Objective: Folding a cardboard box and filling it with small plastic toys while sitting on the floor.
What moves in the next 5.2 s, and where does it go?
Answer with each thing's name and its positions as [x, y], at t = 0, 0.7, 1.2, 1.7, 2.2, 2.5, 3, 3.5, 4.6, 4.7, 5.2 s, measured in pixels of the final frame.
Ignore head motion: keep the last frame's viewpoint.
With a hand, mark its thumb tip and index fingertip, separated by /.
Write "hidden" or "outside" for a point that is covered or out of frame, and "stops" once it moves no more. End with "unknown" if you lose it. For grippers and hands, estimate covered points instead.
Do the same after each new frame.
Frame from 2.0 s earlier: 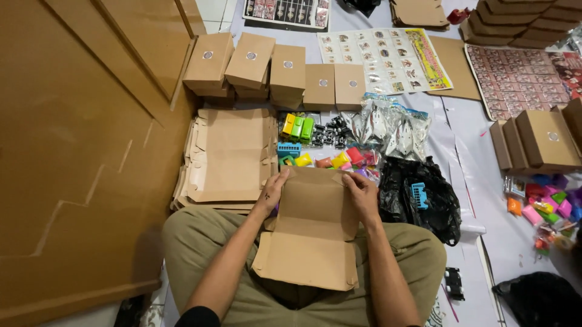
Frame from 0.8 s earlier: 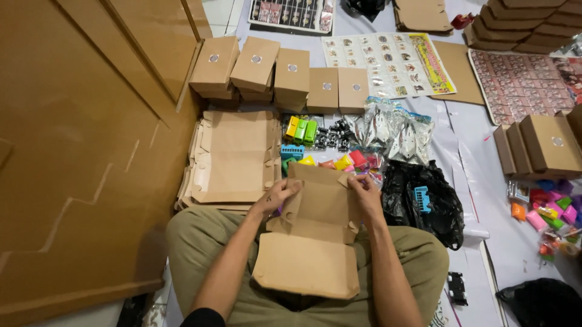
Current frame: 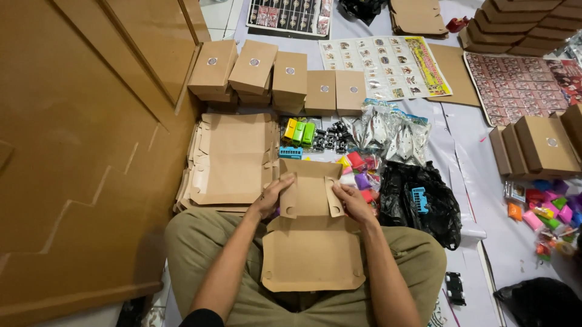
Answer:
brown cardboard box blank: [312, 224] [313, 223] [312, 222] [311, 221] [315, 205] [322, 195] [312, 146] [312, 176] [331, 203] [333, 213] [328, 219]
left hand: [293, 174]/[295, 178] [300, 176]/[294, 182] [291, 175]/[285, 166] [278, 166]/[281, 153] [286, 169]/[292, 162] [295, 178]/[297, 170] [282, 144]/[301, 130] [300, 164]/[314, 155] [314, 172]/[321, 167] [312, 174]/[319, 170] [329, 190]/[328, 186]
right hand: [336, 187]/[332, 187] [335, 186]/[334, 184] [335, 184]/[340, 177] [335, 185]/[336, 171] [348, 176]/[381, 158] [364, 172]/[374, 164] [334, 154]/[345, 133] [315, 162]/[316, 155] [327, 183]/[327, 178] [328, 185]/[327, 180] [342, 190]/[337, 182]

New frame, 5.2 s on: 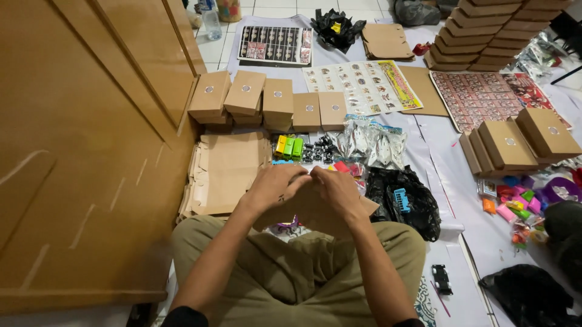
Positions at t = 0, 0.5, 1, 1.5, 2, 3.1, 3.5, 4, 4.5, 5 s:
brown cardboard box blank: [309, 207] [309, 200] [305, 209] [302, 207] [297, 218] [284, 218] [295, 209] [295, 193] [292, 207] [303, 209]
left hand: [307, 178]/[306, 177] [297, 175]/[301, 173] [291, 171]/[299, 172] [289, 156]/[285, 147] [298, 172]/[294, 158] [280, 152]/[282, 162] [286, 153]/[283, 150] [235, 146]/[252, 132] [259, 157]/[263, 147] [273, 153]/[280, 145]
right hand: [321, 183]/[316, 177] [315, 181]/[315, 180] [315, 181]/[314, 180] [319, 180]/[317, 179] [306, 176]/[299, 179] [296, 180]/[300, 190] [315, 162]/[313, 170] [333, 158]/[330, 168] [328, 167]/[328, 155] [341, 158]/[340, 165]

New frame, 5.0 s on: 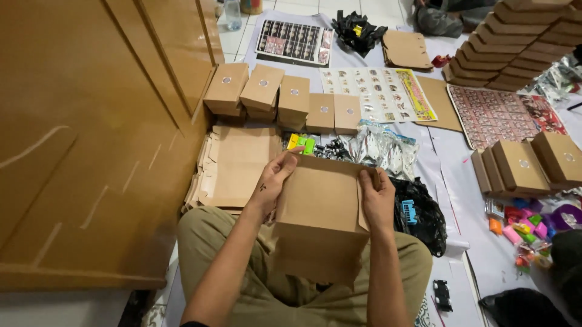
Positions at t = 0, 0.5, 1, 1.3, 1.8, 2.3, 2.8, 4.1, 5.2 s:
brown cardboard box blank: [320, 218] [327, 210] [325, 204] [333, 186] [331, 193] [316, 219] [311, 240] stops
left hand: [297, 158]/[303, 150] [293, 163]/[300, 164] [295, 186]/[291, 175] [278, 170]/[294, 169] [298, 183]/[299, 184] [265, 177]/[275, 175] [279, 188]/[284, 182] [282, 188]/[282, 186] [288, 191]/[287, 194]
right hand: [365, 170]/[362, 177] [364, 173]/[367, 166] [372, 173]/[366, 171] [367, 180]/[364, 180] [365, 179]/[359, 178] [347, 194]/[355, 180] [339, 206]/[346, 195] [283, 186]/[283, 183] [290, 193]/[291, 193]

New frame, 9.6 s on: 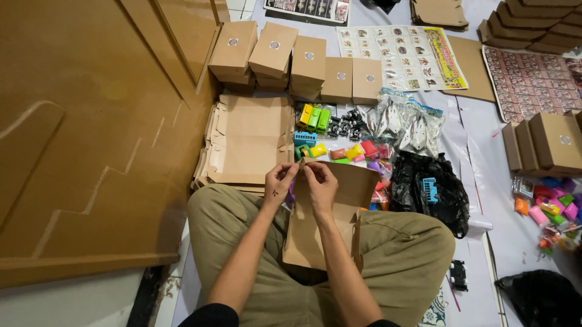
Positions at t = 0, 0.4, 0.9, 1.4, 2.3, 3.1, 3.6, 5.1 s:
left hand: [297, 166]/[297, 168] [301, 169]/[300, 171] [301, 170]/[301, 169] [302, 171]/[299, 158] [289, 163]/[292, 158] [287, 167]/[295, 160] [288, 159]/[288, 146] [342, 162]/[346, 158]
right hand: [306, 169]/[307, 165] [306, 172]/[308, 166] [308, 172]/[309, 167] [306, 173]/[309, 167] [297, 176]/[297, 163] [343, 174]/[352, 158] [362, 176]/[368, 171] [343, 179]/[348, 174]

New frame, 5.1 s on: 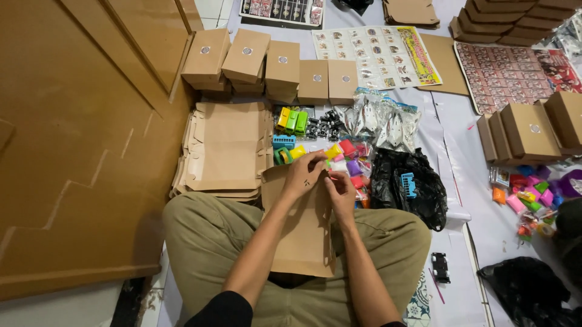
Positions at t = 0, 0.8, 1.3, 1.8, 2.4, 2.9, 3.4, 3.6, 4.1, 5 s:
brown cardboard box blank: [298, 218] [298, 219] [297, 215] [298, 214] [298, 208] [296, 211] [295, 212] [296, 211] [296, 211] [302, 206]
left hand: [322, 163]/[326, 158] [327, 171]/[324, 167] [330, 174]/[326, 171] [331, 174]/[327, 172] [334, 176]/[330, 175] [334, 176]/[329, 173] [331, 172]/[329, 171] [329, 171]/[328, 171] [334, 172]/[329, 171] [334, 171]/[335, 169]
right hand: [325, 179]/[329, 174] [340, 174]/[338, 172] [340, 173]/[339, 171] [339, 173]/[338, 170] [335, 174]/[337, 173] [339, 173]/[337, 170] [338, 174]/[338, 172] [335, 174]/[334, 174] [331, 176]/[340, 170] [336, 178]/[338, 170]

